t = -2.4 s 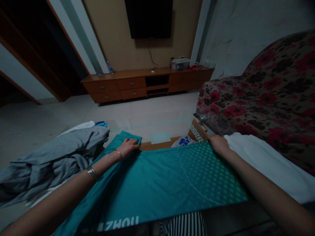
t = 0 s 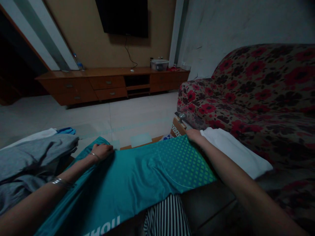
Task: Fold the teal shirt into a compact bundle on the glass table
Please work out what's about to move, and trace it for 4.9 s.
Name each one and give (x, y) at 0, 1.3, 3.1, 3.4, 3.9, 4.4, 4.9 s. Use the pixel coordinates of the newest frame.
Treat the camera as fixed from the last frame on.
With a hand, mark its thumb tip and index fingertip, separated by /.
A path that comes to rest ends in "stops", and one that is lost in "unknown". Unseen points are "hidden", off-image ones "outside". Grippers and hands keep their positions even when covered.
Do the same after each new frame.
teal sports shirt: (130, 184) (126, 184) (142, 227) outside outside outside outside
left hand: (114, 150)/(110, 153) (118, 178)/(118, 164) outside outside outside outside outside
right hand: (186, 134)/(187, 134) (183, 145)/(183, 137) unknown

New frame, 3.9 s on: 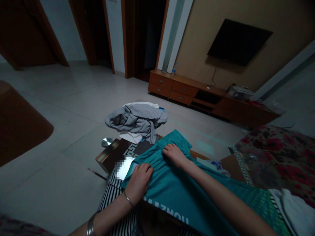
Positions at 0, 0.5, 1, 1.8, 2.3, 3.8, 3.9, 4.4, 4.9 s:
teal sports shirt: (194, 193) (193, 194) (193, 193) (192, 191) (191, 194) (187, 189) (188, 189) (185, 187) (194, 195)
left hand: (151, 174)/(154, 172) (141, 170)/(142, 163) (140, 168)/(141, 165) (138, 160)/(138, 159) (129, 167)/(130, 164) (146, 154)/(148, 155) (146, 154)/(148, 155) (147, 154)/(149, 152) (148, 153)/(149, 151)
right hand: (164, 154)/(164, 154) (166, 151)/(158, 149) (161, 156)/(158, 155) (156, 147)/(154, 145) (147, 148)/(146, 147) (171, 132)/(170, 130) (172, 130)/(171, 127) (170, 130)/(170, 128) (185, 145)/(183, 145)

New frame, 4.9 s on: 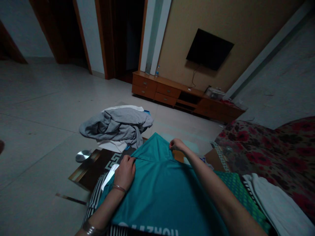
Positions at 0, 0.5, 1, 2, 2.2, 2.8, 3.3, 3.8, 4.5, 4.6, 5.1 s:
teal sports shirt: (185, 199) (184, 198) (184, 199) (182, 198) (180, 197) (177, 196) (178, 194) (179, 196) (189, 197) (193, 195) (184, 196)
left hand: (134, 163)/(136, 160) (134, 163)/(136, 160) (134, 163)/(136, 161) (134, 163)/(136, 160) (134, 163)/(135, 160) (132, 158)/(132, 153) (135, 153)/(134, 151) (135, 153)/(137, 150) (131, 150)/(134, 148) stops
right hand: (172, 149)/(171, 148) (160, 148)/(159, 143) (161, 151)/(161, 148) (161, 138)/(160, 136) (157, 137)/(157, 135) (156, 132)/(157, 131) (157, 133)/(158, 134) (165, 138)/(162, 129) (145, 209)/(143, 199) (160, 188)/(156, 184) (173, 161)/(169, 157)

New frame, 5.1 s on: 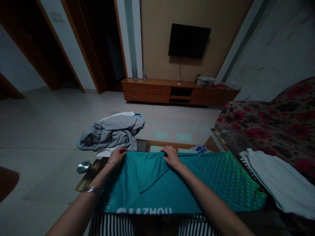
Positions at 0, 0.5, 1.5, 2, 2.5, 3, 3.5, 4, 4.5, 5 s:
teal sports shirt: (180, 184) (181, 183) (191, 186) (194, 191) (179, 192) (173, 192) (173, 192) (172, 193) (172, 193) (180, 189)
left hand: (125, 153)/(128, 151) (125, 153)/(127, 151) (110, 181)/(106, 180) (103, 201)/(99, 202) (103, 213)/(110, 207) (100, 216)/(108, 205) (94, 217)/(101, 201) (96, 217)/(96, 202) (90, 213)/(91, 203) (88, 202)/(93, 194)
right hand: (165, 155)/(161, 152) (170, 151)/(166, 151) (150, 201)/(143, 197) (145, 199)/(140, 196) (106, 185)/(104, 185) (117, 186)/(107, 188) (106, 187)/(102, 188) (102, 194)/(102, 190) (101, 186)/(102, 186) (108, 188)/(104, 181)

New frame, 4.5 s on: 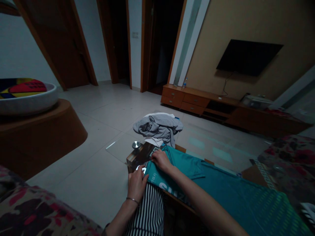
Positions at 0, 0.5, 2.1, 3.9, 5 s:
teal sports shirt: (216, 192) (223, 193) (217, 183) (287, 219) (226, 192)
left hand: (147, 174)/(146, 168) (147, 166)/(148, 162) (176, 151)/(175, 145) outside (214, 144)/(215, 142)
right hand: (153, 160)/(152, 160) (162, 163)/(159, 157) (309, 225)/(313, 219) outside (216, 192)/(208, 178)

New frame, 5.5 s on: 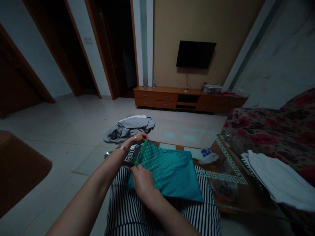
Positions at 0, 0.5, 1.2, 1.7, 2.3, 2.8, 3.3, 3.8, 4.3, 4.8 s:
teal sports shirt: (166, 173) (162, 171) (165, 170) (165, 170) (166, 171) (173, 170) (194, 136) (200, 137) (198, 145) (194, 147)
right hand: (135, 177)/(131, 172) (179, 151)/(175, 149) (186, 149)/(188, 148) (184, 154)/(186, 151) (186, 155)/(186, 151) (195, 154)/(193, 151) (219, 130)/(216, 126) (214, 158)/(207, 155) (219, 167)/(213, 165) (207, 137)/(208, 137)

